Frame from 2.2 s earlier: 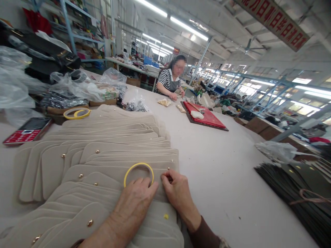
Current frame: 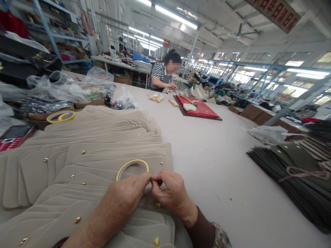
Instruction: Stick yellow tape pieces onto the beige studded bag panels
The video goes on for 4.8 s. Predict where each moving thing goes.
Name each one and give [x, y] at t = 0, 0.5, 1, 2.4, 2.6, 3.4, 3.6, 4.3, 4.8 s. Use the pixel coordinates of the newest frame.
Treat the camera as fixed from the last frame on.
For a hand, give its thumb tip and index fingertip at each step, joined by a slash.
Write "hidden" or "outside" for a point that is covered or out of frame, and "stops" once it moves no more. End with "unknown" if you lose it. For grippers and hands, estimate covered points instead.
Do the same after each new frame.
yellow tape roll: [132, 174] [135, 171] [137, 175] [140, 171] [138, 175] [137, 177] [139, 179] [137, 175] [137, 176]
left hand: [143, 184]/[149, 181] [145, 183]/[147, 186] [145, 186]/[147, 192] [147, 186]/[152, 190] [148, 186]/[157, 175] [147, 186]/[149, 193] [148, 188]/[151, 195] [142, 189]/[149, 193] [144, 187]/[148, 190]
right hand: [156, 181]/[150, 185] [164, 170]/[164, 172] [165, 184]/[165, 188] [163, 186]/[162, 191] [163, 183]/[162, 191] [158, 186]/[155, 189] [158, 180]/[158, 184] [163, 170]/[161, 172] [163, 170]/[162, 174]

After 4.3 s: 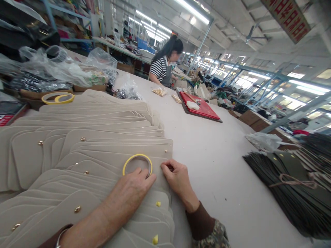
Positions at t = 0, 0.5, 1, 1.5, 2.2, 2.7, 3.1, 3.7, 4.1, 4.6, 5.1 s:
yellow tape roll: [137, 168] [137, 169] [125, 154] [139, 168] [140, 166] [143, 171] [136, 166] [137, 164] [139, 166] [142, 170] [139, 169]
left hand: [142, 183]/[148, 187] [144, 181]/[147, 184] [138, 163]/[141, 165] [151, 180]/[160, 164] [150, 185]/[156, 178] [152, 182]/[154, 183] [142, 178]/[147, 182] [142, 176]/[148, 179] unknown
right hand: [164, 165]/[161, 167] [164, 166]/[162, 169] [170, 163]/[165, 161] [165, 173]/[161, 169] [161, 179]/[156, 181] [169, 167]/[169, 169] [169, 174]/[166, 177] [170, 176]/[168, 179] [167, 174]/[163, 175] [162, 178]/[157, 175] [160, 177]/[157, 181]

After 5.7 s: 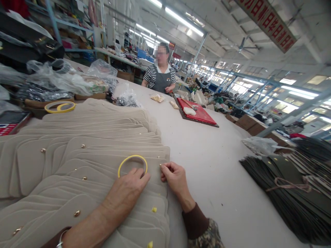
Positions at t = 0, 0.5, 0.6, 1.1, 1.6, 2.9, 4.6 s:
right hand: [161, 166]/[161, 170] [164, 164]/[165, 162] [166, 165]/[165, 168] [160, 172]/[157, 176] [162, 163]/[160, 163] [156, 169]/[156, 172] [159, 160]/[155, 160]

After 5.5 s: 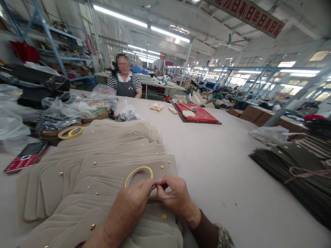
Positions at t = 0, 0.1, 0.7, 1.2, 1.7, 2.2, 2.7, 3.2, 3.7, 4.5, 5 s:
yellow tape roll: [139, 180] [139, 182] [142, 179] [142, 180] [142, 179] [142, 177] [145, 181] [142, 176] [136, 179] [133, 169] [141, 170]
small yellow tape piece: hidden hidden [165, 183] [164, 180] [163, 177] [162, 173] stops
left hand: [149, 187]/[153, 188] [149, 187]/[153, 190] [151, 193]/[152, 195] [151, 192]/[153, 193] [150, 190]/[153, 193] [151, 186]/[157, 181] [155, 189]/[159, 176] [153, 189]/[157, 192] [146, 188]/[149, 192] [144, 176]/[147, 177] [147, 183]/[154, 183]
right hand: [161, 185]/[156, 189] [160, 185]/[156, 188] [166, 184]/[166, 187] [164, 183]/[162, 184] [164, 183]/[163, 187] [167, 181]/[165, 181] [161, 187]/[156, 190] [161, 184]/[160, 187] [173, 183]/[176, 187] [174, 185]/[173, 188] [175, 184]/[171, 185]

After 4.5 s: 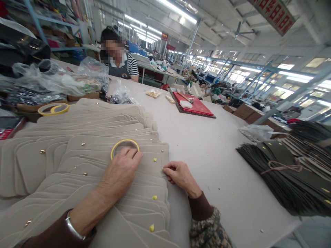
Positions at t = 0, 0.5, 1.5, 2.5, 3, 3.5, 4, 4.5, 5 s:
yellow tape roll: [125, 152] [133, 154] [133, 162] [130, 158] [131, 159] [132, 159] [123, 159] [120, 151] [125, 157]
left hand: [136, 160]/[139, 161] [139, 167]/[146, 167] [144, 174]/[149, 175] [138, 169]/[142, 174] [137, 169]/[142, 173] [141, 172]/[143, 173] [128, 172]/[135, 175] [127, 161]/[135, 156] [132, 167]/[139, 169]
right hand: [165, 170]/[164, 173] [166, 169]/[162, 170] [153, 165]/[153, 166] [163, 159]/[162, 159] [162, 159]/[159, 162] [161, 152]/[163, 145] [160, 150]/[162, 145] [159, 158]/[158, 158] [160, 157]/[158, 152]

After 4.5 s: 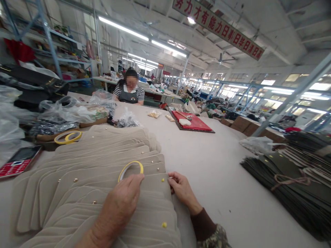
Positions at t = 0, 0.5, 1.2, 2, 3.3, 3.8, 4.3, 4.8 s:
yellow tape roll: [131, 175] [134, 181] [139, 184] [142, 187] [143, 193] [143, 193] [142, 184] [137, 190]
left hand: [138, 184]/[145, 179] [141, 191]/[147, 193] [149, 192]/[156, 176] [151, 194]/[153, 199] [146, 209]/[153, 216] [148, 209]/[153, 216] [150, 194]/[158, 190] [152, 199]/[158, 188]
right hand: [166, 179]/[165, 179] [167, 179]/[165, 173] [157, 192]/[154, 187] [166, 178]/[164, 180] [166, 202]/[164, 207] [168, 203]/[167, 206] [163, 204]/[169, 216] [159, 199]/[155, 202]

